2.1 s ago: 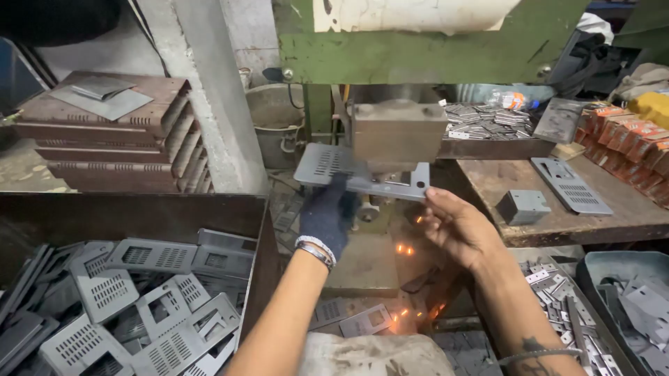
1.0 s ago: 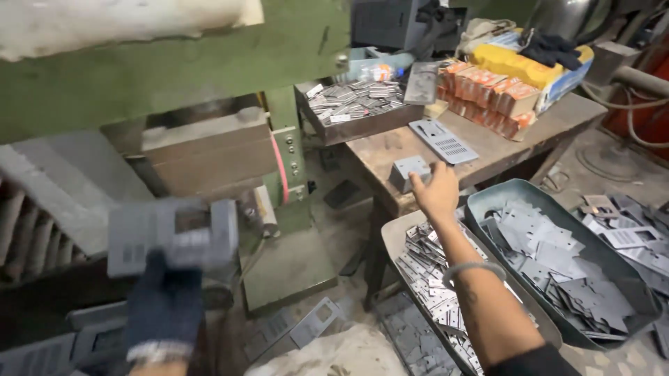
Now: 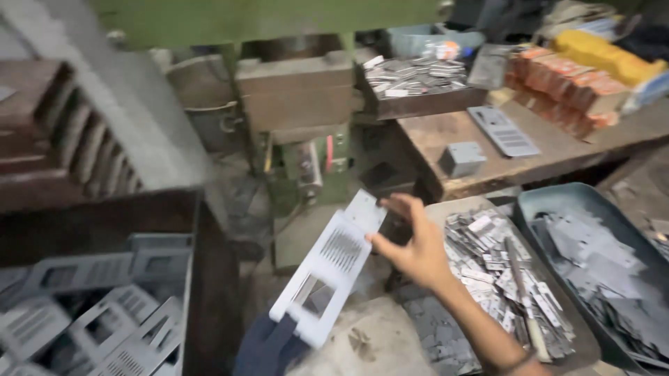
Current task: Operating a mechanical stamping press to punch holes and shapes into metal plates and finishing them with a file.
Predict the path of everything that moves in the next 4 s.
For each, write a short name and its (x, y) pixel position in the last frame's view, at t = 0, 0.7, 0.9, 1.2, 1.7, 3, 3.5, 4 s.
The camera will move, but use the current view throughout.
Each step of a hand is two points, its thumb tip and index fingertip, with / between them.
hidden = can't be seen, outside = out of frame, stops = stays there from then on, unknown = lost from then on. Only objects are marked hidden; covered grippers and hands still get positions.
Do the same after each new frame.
slotted grey metal panel: (326, 272) (348, 253) (345, 256) (342, 257) (340, 254) (337, 251) (338, 213) (321, 193)
small grey metal cover plate: (366, 212) (341, 267) (338, 269) (335, 270) (333, 271) (334, 265) (336, 228) (320, 202)
left hand: (292, 375)/(297, 354) (304, 291)/(314, 280) (302, 288)/(311, 279) (297, 286)/(305, 282) (298, 286)/(305, 282) (291, 282)/(301, 280) (290, 244)/(300, 242) (272, 215)/(280, 209)
right hand: (370, 237)/(395, 197) (366, 255)/(366, 244) (360, 262)/(363, 249) (353, 266)/(359, 250) (352, 265)/(357, 250) (352, 260)/(355, 248) (355, 222)/(354, 205) (339, 193)/(340, 182)

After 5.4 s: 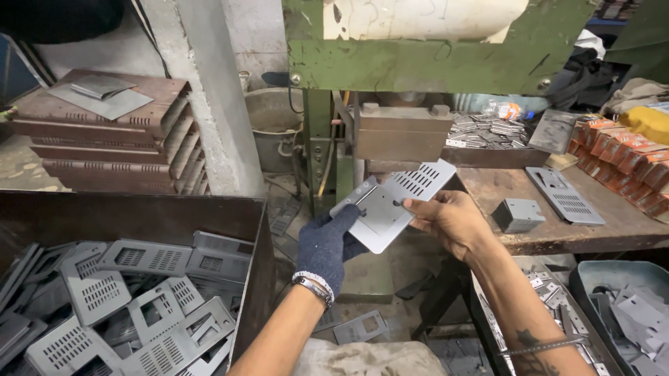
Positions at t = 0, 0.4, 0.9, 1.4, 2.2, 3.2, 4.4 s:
slotted grey metal panel: (395, 203) (396, 204) (398, 201) (405, 199) (412, 189) (411, 191) hidden
small grey metal cover plate: (382, 211) (384, 212) (384, 210) (389, 206) (394, 197) (393, 199) hidden
left hand: (352, 210)/(354, 207) (353, 209)/(355, 206) (354, 208)/(355, 204) (353, 202)/(362, 201) (349, 196)/(345, 194) (348, 195)/(346, 190) (190, 346)/(174, 328)
right hand: (410, 202)/(408, 196) (411, 201)/(412, 196) (412, 201)/(412, 198) (418, 195)/(415, 190) (423, 188)/(423, 185) (423, 187)/(424, 183) unknown

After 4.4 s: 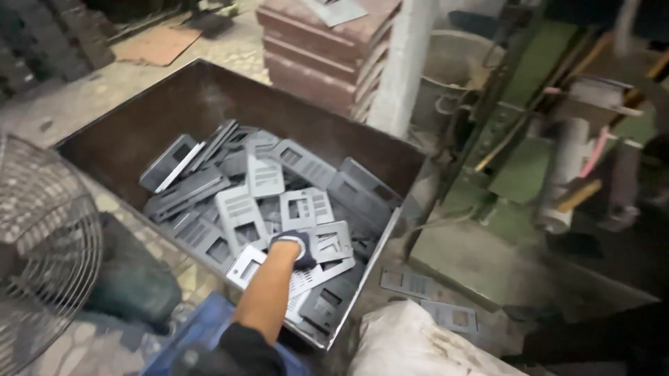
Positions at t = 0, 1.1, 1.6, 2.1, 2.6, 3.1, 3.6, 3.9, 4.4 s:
slotted grey metal panel: (311, 245) (332, 217) (502, 204) outside outside outside outside outside outside
left hand: (317, 252)/(309, 231) (348, 244)/(344, 206) (474, 231)/(459, 162) (598, 367)/(640, 289) outside outside outside outside (608, 352)/(610, 323)

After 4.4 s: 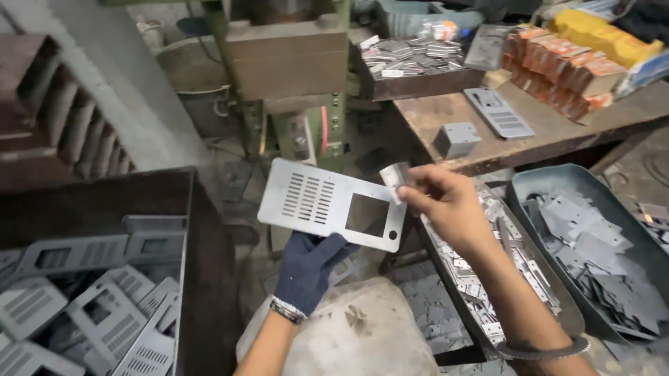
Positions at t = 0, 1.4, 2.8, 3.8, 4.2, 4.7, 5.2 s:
slotted grey metal panel: (332, 205) (255, 183) (258, 168) (267, 128) (267, 124) (268, 126) (278, 123)
small steel hinge: (395, 180) (292, 201) (297, 181) (299, 132) (302, 126) (306, 129) (312, 127)
left hand: (336, 237)/(333, 216) (256, 217)/(249, 193) (247, 200)/(255, 190) (260, 150)/(257, 142) (257, 138)/(258, 136) (219, 136)/(232, 136) (231, 136)/(238, 139)
right hand: (408, 191)/(410, 180) (328, 210)/(325, 205) (336, 186)/(329, 178) (338, 136)/(337, 139) (335, 129)/(336, 131) (340, 131)/(342, 135) (351, 131)/(352, 134)

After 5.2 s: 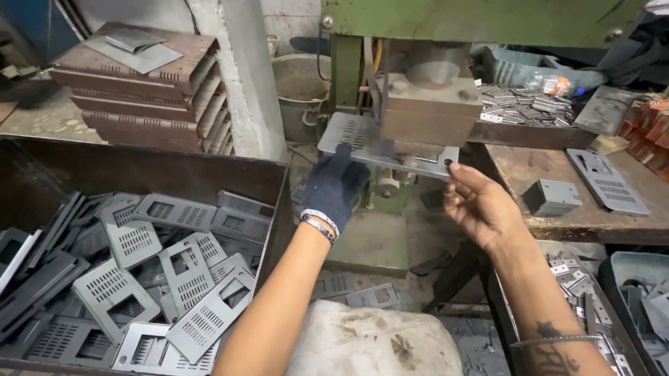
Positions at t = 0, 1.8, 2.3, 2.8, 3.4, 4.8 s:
slotted grey metal panel: (387, 146) (350, 311) hidden hidden (410, 226) (426, 223)
small steel hinge: (418, 157) hidden hidden hidden (384, 241) (393, 232)
small grey metal cover plate: (559, 192) (559, 192) (567, 191) (569, 188) (408, 249) (414, 245)
left hand: (343, 149)/(346, 152) (348, 290)/(350, 277) unknown
right hand: (456, 168)/(456, 171) (563, 209)/(586, 201) (548, 204)/(579, 193) (547, 193)/(585, 192) (415, 277)/(437, 230) (440, 239)/(438, 239)

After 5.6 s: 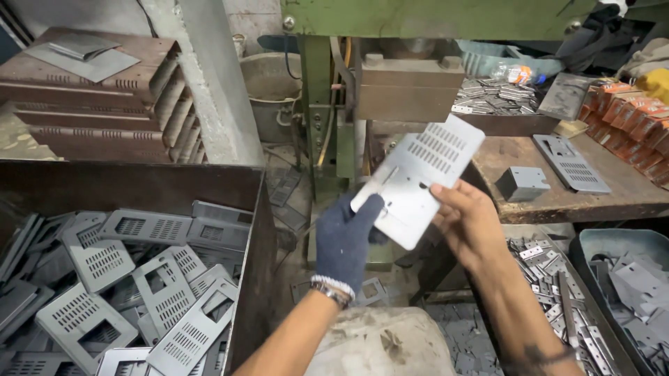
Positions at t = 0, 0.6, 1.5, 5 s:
slotted grey metal panel: (418, 181) (390, 171) (393, 168) hidden
small steel hinge: (385, 182) (364, 166) (369, 161) hidden
small grey metal cover plate: (408, 198) (387, 174) (393, 169) hidden
left hand: (376, 200)/(379, 203) (358, 179)/(361, 179) (357, 182)/(354, 164) (235, 288)/(235, 281)
right hand: (435, 189)/(429, 181) (413, 162)/(408, 159) (418, 153)/(414, 150) unknown

